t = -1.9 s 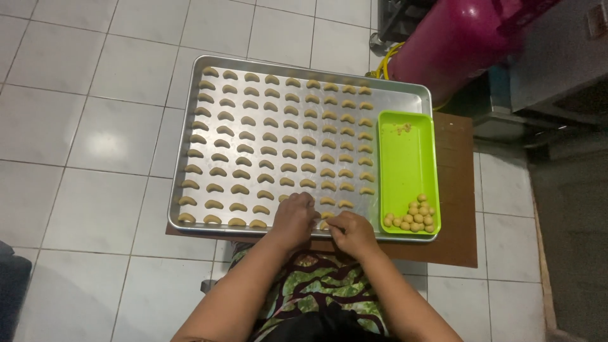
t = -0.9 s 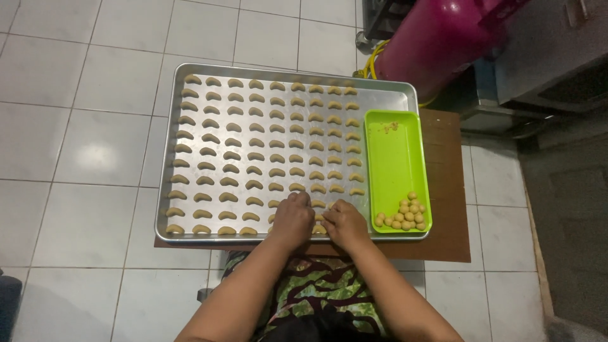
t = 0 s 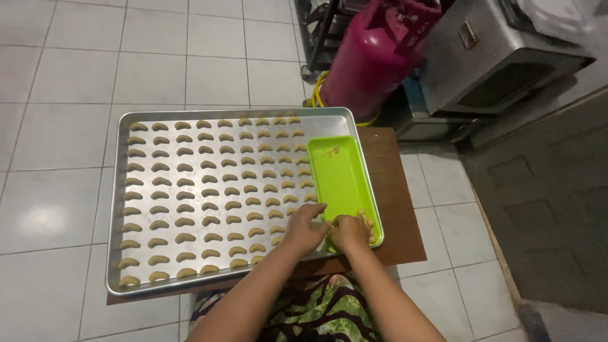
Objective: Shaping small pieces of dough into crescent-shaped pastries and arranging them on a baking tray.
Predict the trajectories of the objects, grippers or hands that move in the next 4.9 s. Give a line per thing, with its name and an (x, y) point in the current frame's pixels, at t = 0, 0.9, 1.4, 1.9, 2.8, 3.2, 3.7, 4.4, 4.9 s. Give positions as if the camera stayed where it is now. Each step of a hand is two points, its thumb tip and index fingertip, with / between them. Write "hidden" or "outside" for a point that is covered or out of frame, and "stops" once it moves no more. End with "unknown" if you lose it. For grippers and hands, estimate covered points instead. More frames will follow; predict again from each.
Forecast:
small dough piece: (333, 225) hidden hidden hidden hidden hidden hidden hidden (311, 238)
left hand: (330, 223)/(324, 206) (295, 204)/(345, 172) (272, 203)/(333, 188) (287, 311)/(312, 212) (284, 209)/(343, 204) (279, 205)/(330, 193) (277, 206)/(335, 193) (275, 207)/(325, 194) (266, 204)/(320, 200)
right hand: (330, 229)/(334, 228) (323, 239)/(338, 175) (316, 275)/(330, 190) (303, 239)/(335, 188) (313, 247)/(340, 182) (286, 239)/(317, 193) (315, 250)/(331, 182) (317, 239)/(337, 176) (324, 231)/(339, 195)

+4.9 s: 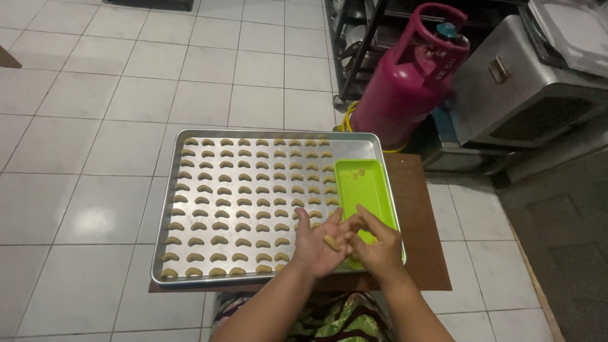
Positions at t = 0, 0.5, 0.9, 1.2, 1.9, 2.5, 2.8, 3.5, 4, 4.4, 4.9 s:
green plastic tray: (368, 209) (368, 209) (368, 209) (368, 209) (368, 209) (368, 209) (368, 209) (368, 209) (362, 212) (362, 213) (392, 199)
small dough piece: (332, 243) (332, 241) (327, 239) (324, 259) (323, 266) hidden hidden hidden hidden hidden hidden
left hand: (293, 210)/(342, 211) (320, 207)/(326, 192) (317, 217)/(315, 204) (295, 208)/(302, 204) (289, 211)/(299, 213) (291, 212)/(301, 213) (292, 214)/(301, 214) (292, 203)/(300, 202) (350, 248)/(342, 235) (347, 251)/(340, 244) (368, 238)/(364, 226)
right hand: (344, 238)/(360, 206) (330, 245)/(330, 235) (325, 242)/(324, 238) (327, 261)/(327, 255) (326, 264)/(324, 261) (317, 274)/(316, 270) (314, 272)/(313, 274) (318, 277)/(310, 277) (383, 233)/(391, 228) (383, 232)/(390, 229) (416, 217)/(419, 222)

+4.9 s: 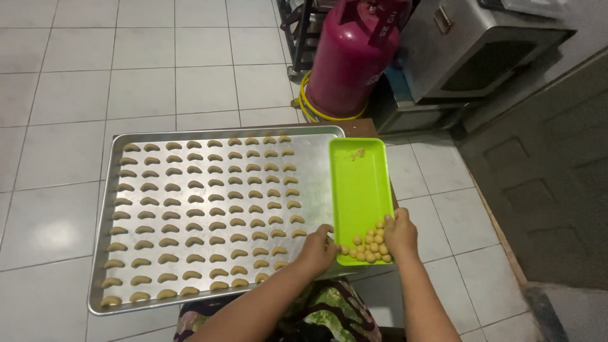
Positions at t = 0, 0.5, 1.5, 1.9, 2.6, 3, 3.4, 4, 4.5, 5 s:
green plastic tray: (363, 199) (390, 195) (378, 186) (381, 191) (382, 189) (383, 194) stops
small dough piece: (345, 251) (345, 251) (345, 251) (345, 251) (345, 251) (345, 251) (372, 234) (316, 254) (330, 253) (316, 249)
handful of dough balls: (368, 249) (368, 249) (368, 249) (368, 249) (368, 249) (368, 249) (368, 249) (368, 249) (380, 238) (390, 230)
left hand: (336, 244)/(333, 230) (338, 276)/(337, 270) (328, 279)/(327, 282) (330, 280)/(324, 282) (326, 282)/(321, 282) (327, 279)/(321, 280) (328, 277)/(323, 278) (295, 223)/(327, 223) (338, 240)/(337, 228) (354, 246)/(351, 228)
right hand: (389, 216)/(393, 221) (419, 208)/(419, 209) (408, 200)/(409, 199) (409, 204)/(412, 199) (404, 203)/(409, 204) (380, 224)/(381, 215) (371, 233)/(367, 228) (318, 250)/(313, 245) (379, 231)/(390, 216) (379, 232)/(389, 222)

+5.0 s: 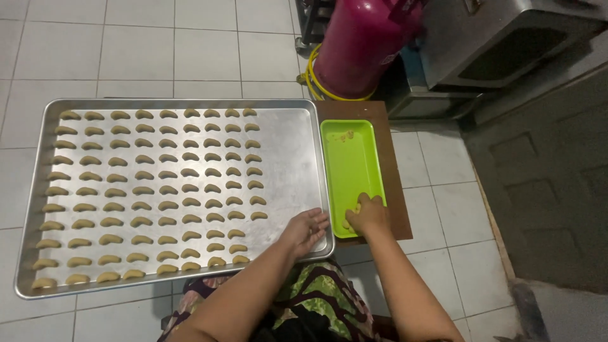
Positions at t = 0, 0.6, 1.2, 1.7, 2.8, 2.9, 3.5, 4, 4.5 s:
small dough piece: (275, 230) (254, 225) (259, 229) (264, 230) (256, 225) (258, 224) (251, 222) hidden hidden
handful of dough balls: (359, 213) (294, 217) (284, 223) stops
handful of dough balls: hidden (355, 225) (355, 225) (349, 213) (308, 211) (308, 211) (308, 211) hidden hidden
few dough balls: hidden hidden hidden hidden (345, 219) (345, 219) (328, 205) hidden hidden
left hand: (319, 229)/(319, 210) (263, 221)/(262, 195) (269, 221)/(267, 201) (275, 221)/(272, 201) (267, 221)/(267, 193) (267, 220)/(268, 193) (256, 208)/(260, 190) (222, 226)/(269, 205) (228, 269)/(247, 216)
right hand: (346, 215)/(358, 205) (300, 220)/(291, 205) (352, 210)/(359, 202) (341, 225)/(346, 210) (358, 206)/(359, 191) (354, 206)/(351, 201) (322, 209)/(322, 197) (257, 232)/(257, 191) (248, 246)/(275, 179)

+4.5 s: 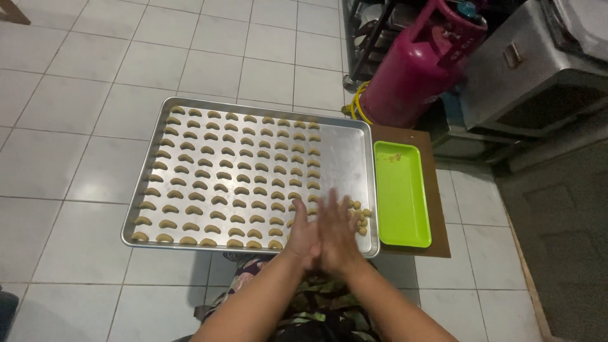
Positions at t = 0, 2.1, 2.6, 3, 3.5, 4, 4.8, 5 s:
left hand: (303, 239)/(318, 202) (322, 201)/(356, 191) (311, 213)/(329, 189) (305, 223)/(333, 195) (308, 191)/(351, 194) (298, 202)/(352, 197) (307, 190)/(352, 184) (307, 191)/(349, 178)
right hand: (323, 222)/(343, 176) (335, 215)/(357, 174) (315, 223)/(340, 180) (321, 217)/(344, 177) (329, 215)/(354, 174) (306, 236)/(331, 188) (336, 218)/(358, 175) (326, 231)/(346, 180)

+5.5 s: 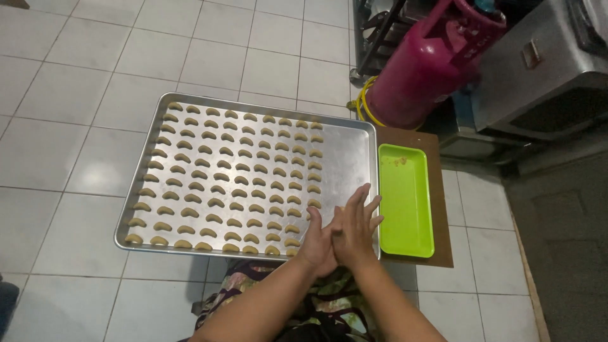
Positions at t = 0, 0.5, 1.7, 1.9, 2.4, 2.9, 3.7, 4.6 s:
small dough piece: hidden (326, 232) (313, 237) (312, 235) (314, 236) (314, 236) (314, 236) hidden
left hand: (304, 201)/(350, 196) (292, 205)/(340, 203) (294, 196)/(296, 189) (293, 198)/(293, 191) (300, 201)/(298, 196) (300, 203)/(296, 199) (305, 191)/(312, 191) (303, 194)/(346, 192)
right hand: (329, 227)/(357, 191) (350, 217)/(356, 184) (312, 237)/(313, 231) (312, 237)/(313, 232) (310, 269)/(313, 261) (313, 271)/(313, 268) (334, 214)/(339, 210) (316, 248)/(334, 196)

